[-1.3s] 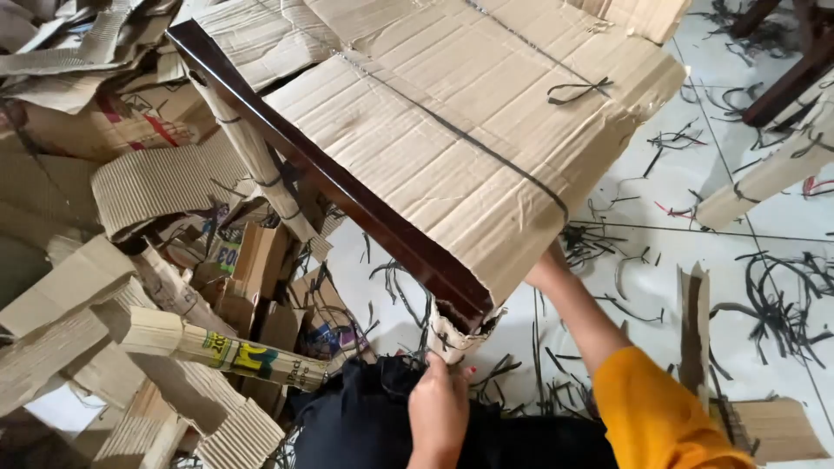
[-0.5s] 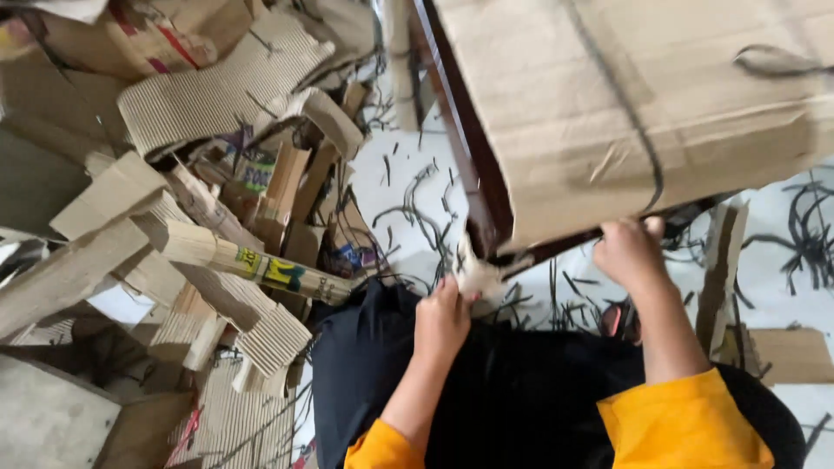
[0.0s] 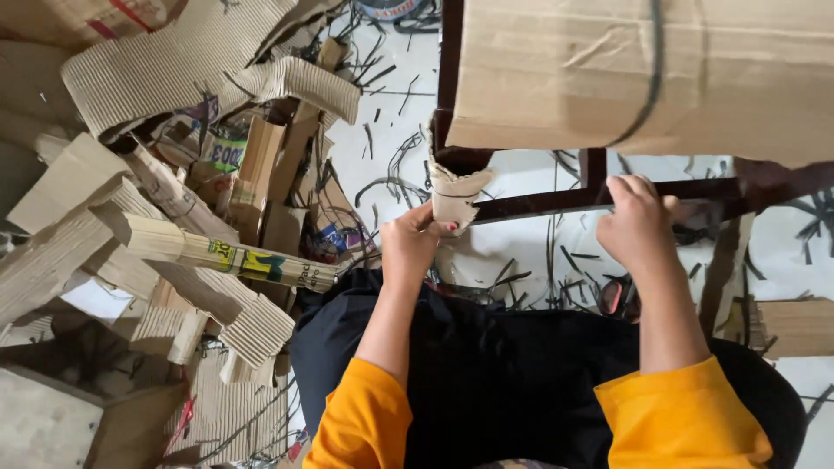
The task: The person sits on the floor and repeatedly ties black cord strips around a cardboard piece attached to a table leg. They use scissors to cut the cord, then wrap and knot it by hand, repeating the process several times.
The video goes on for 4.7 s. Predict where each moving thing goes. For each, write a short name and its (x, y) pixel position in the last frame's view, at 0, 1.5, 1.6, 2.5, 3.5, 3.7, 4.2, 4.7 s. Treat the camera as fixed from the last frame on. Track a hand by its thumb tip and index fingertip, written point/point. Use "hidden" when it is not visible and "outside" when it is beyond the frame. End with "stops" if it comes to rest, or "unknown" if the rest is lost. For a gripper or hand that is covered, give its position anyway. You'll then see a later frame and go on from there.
dark wooden chair wrapped in cardboard: (639, 91) (575, 178) stops
cardboard strip with yellow and green print: (232, 257) (232, 257) (232, 257) (232, 257) (232, 257) (232, 257) (225, 255) (294, 195)
black cord strip: hidden (473, 276) (468, 275) (550, 272) (482, 252) (382, 211) hidden hidden
left hand: (458, 221)/(446, 197) (461, 263)/(456, 245) (457, 259)/(449, 243) (509, 284)/(514, 287) (486, 300)/(482, 276) (402, 230)/(392, 221) (389, 235)/(402, 217) (422, 265)/(412, 248)
right hand: (613, 220)/(607, 185) (550, 282)/(558, 267) (483, 287)/(487, 271) (590, 270)/(590, 270) (486, 258)/(484, 255) (439, 240)/(433, 235) (294, 276)/(313, 248) (367, 258)/(379, 231)

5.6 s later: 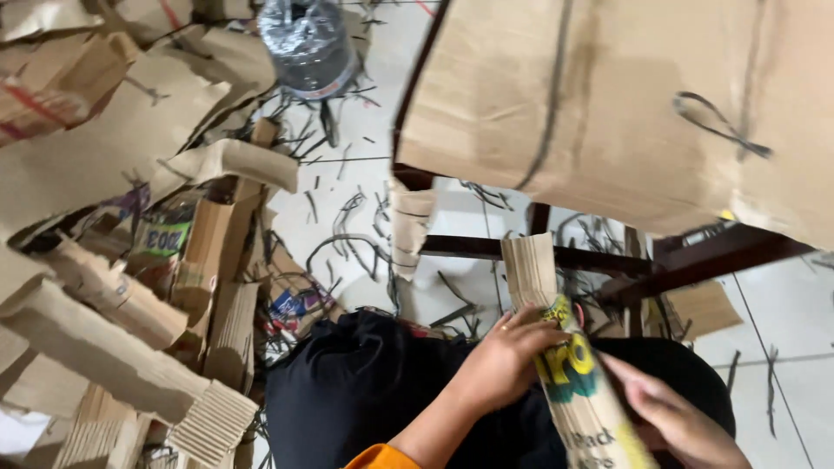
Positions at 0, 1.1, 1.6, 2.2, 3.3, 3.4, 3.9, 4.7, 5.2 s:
cardboard strip with yellow and green print: (563, 358) (525, 241) (532, 252) (540, 261) (535, 256) (528, 260) (528, 260) (528, 260) (539, 261)
black cord strip: hidden (598, 246) hidden hidden (512, 240) (497, 246) (513, 254) (511, 273) (508, 277)
left hand: (532, 362)/(567, 337) (530, 292)/(548, 281) (491, 257)/(510, 228) (493, 292)/(503, 247) (485, 270)/(495, 251) (477, 287)/(484, 263) (517, 293)/(516, 279) (509, 287)/(509, 280) (510, 305)/(489, 296)
right hand: (625, 384)/(590, 354) (609, 257)/(601, 244) (567, 293)/(553, 236) (562, 298)/(565, 245) (552, 271)/(544, 239) (587, 243)/(571, 217) (517, 272)/(519, 279) (515, 256)/(514, 246) (496, 263)/(507, 238)

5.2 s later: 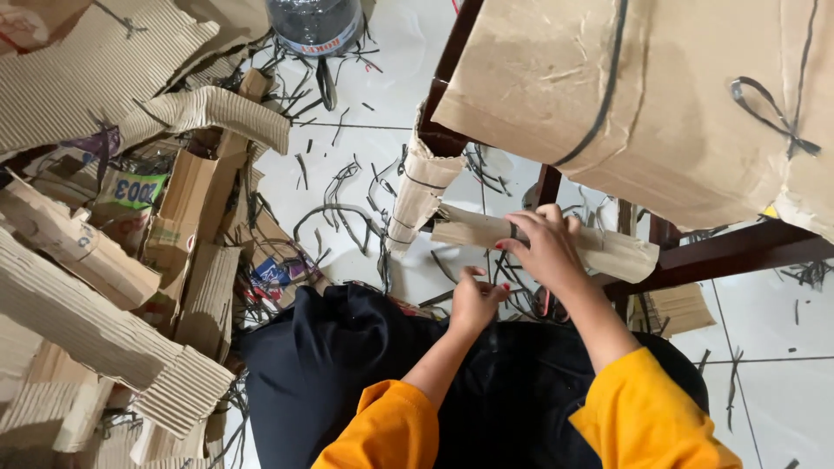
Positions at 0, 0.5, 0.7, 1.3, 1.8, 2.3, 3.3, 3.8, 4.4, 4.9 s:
black cord strip: (506, 258) (502, 255) (503, 258) (506, 251) (517, 240) (518, 225) (524, 225) (514, 240) (496, 241) (506, 224)
left hand: (504, 286)/(483, 276) (493, 268)/(457, 248) (504, 282)/(499, 291) (516, 300)/(506, 292) (509, 256)/(511, 243) (521, 250)/(497, 200) (522, 236)/(485, 192) (524, 238)/(504, 195) (506, 234)/(493, 194) (512, 250)/(468, 186)
right hand: (496, 243)/(508, 219) (495, 242)/(511, 227) (496, 246)/(504, 219) (509, 245)/(514, 226) (524, 252)/(516, 238) (536, 220)/(531, 222) (567, 279)/(583, 240) (592, 257)/(571, 231) (508, 245)/(509, 230) (524, 237)/(516, 235)

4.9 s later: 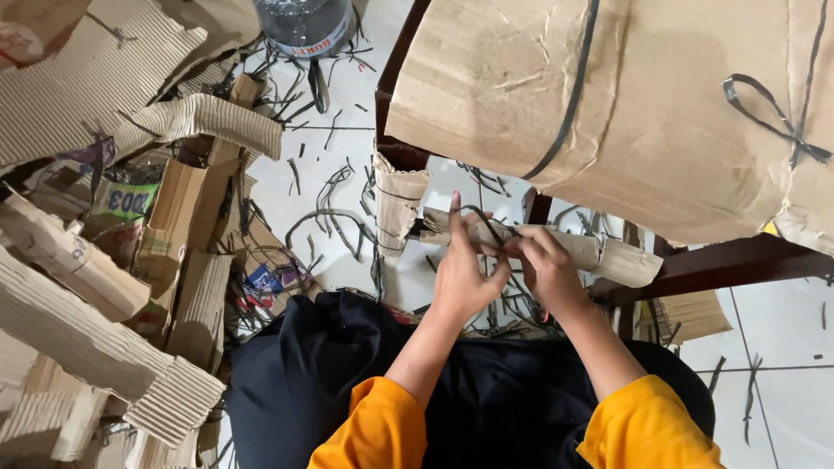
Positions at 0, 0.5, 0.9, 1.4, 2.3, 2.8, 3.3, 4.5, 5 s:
black cord strip: (495, 234) (505, 239) (509, 237) (513, 251) (509, 230) (514, 221) (510, 227) (502, 235) (507, 240)
left hand: (501, 262)/(452, 195) (506, 258)/(492, 212) (513, 253)/(508, 253) (517, 304)/(508, 304) (514, 258)/(517, 253) (506, 234)/(509, 226) (510, 236)/(510, 231) (500, 242)/(502, 224) (499, 243)/(498, 235)
right hand: (516, 246)/(507, 245) (522, 254)/(522, 259) (529, 258)/(510, 252) (524, 240)/(527, 236) (511, 219)/(512, 215) (523, 215)/(523, 216) (510, 216)/(514, 217) (507, 240)/(503, 242) (511, 237)/(510, 235)

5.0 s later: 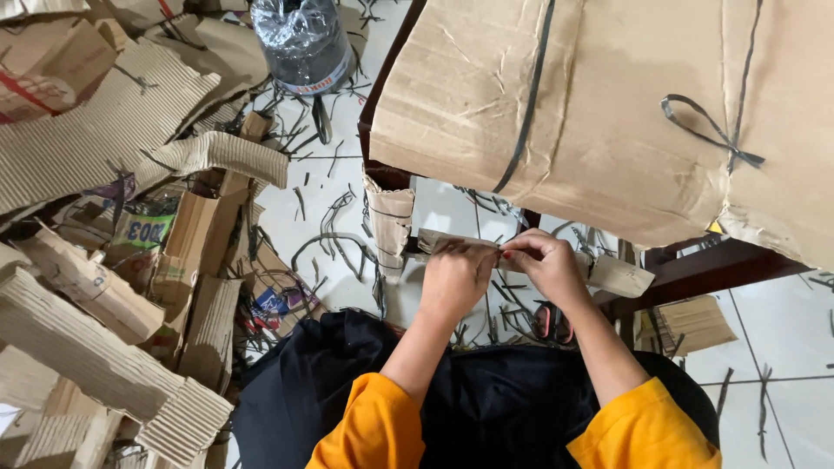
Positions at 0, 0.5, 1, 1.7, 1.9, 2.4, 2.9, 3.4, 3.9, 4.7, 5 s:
scissors with red and black handles: (550, 319) (550, 319) (550, 319) (558, 307) (552, 311) (581, 341) (624, 360) (532, 342) (508, 311) (518, 323) (522, 318)
black cord strip: (500, 253) (497, 257) (493, 262) (493, 262) (493, 262) (493, 262) (492, 248) (474, 250) (468, 248) (496, 258) (496, 258)
left hand: (491, 256)/(491, 248) (489, 290)/(492, 287) (499, 336)/(501, 323) (500, 380)/(501, 376) (502, 379)/(500, 374) (500, 353)/(500, 347) (498, 242)/(479, 201) (468, 250)/(451, 214) (467, 255)/(457, 226) (443, 335)/(441, 333) (454, 341)/(452, 342)
right hand: (503, 250)/(503, 249) (509, 237)/(504, 236) (590, 295)/(593, 271) (540, 319)/(546, 327) (545, 318)/(548, 330) (584, 355)/(602, 348) (629, 382)/(613, 358) (585, 373)/(534, 405) (546, 322)/(511, 364) (522, 340)/(543, 353) (530, 326)/(540, 325)

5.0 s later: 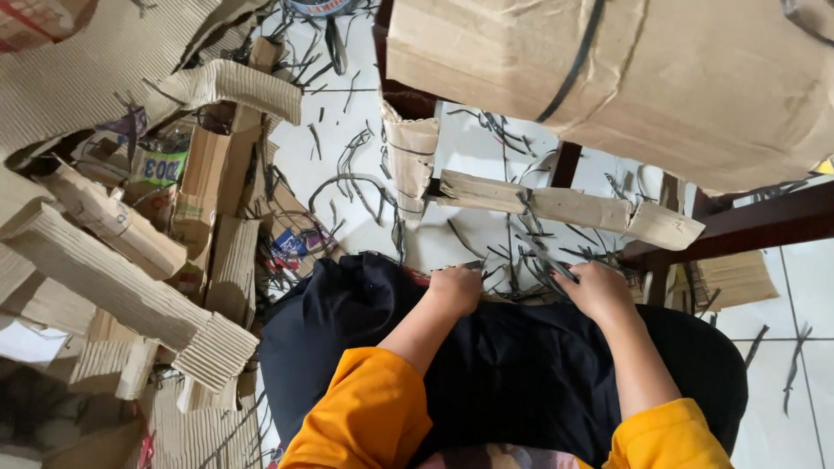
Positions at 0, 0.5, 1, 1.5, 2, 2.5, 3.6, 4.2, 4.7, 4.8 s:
scissors with red and black handles: (553, 266) (472, 279) (500, 282) hidden hidden hidden hidden hidden hidden hidden
long curved black cord strip: (354, 177) (354, 177) (374, 217) (502, 262) (529, 247) (528, 252) (524, 260) (514, 278) (534, 262) (528, 274)
left hand: (476, 286)/(474, 287) (495, 316)/(498, 313) (464, 281)/(472, 309) (492, 266)/(504, 262) (521, 249)/(524, 241) (526, 244)/(530, 238) (519, 246)/(521, 247) (479, 211)/(482, 216) (516, 277)/(509, 291) (509, 259)/(510, 270)
right hand: (559, 275)/(569, 274) (491, 290)/(484, 283) (414, 272)/(407, 259) (513, 272)/(508, 252) (540, 248)/(541, 248) (533, 257)/(534, 251) (529, 255)/(532, 254) (551, 264)/(548, 260) (612, 248)/(613, 263) (567, 262)/(575, 273)

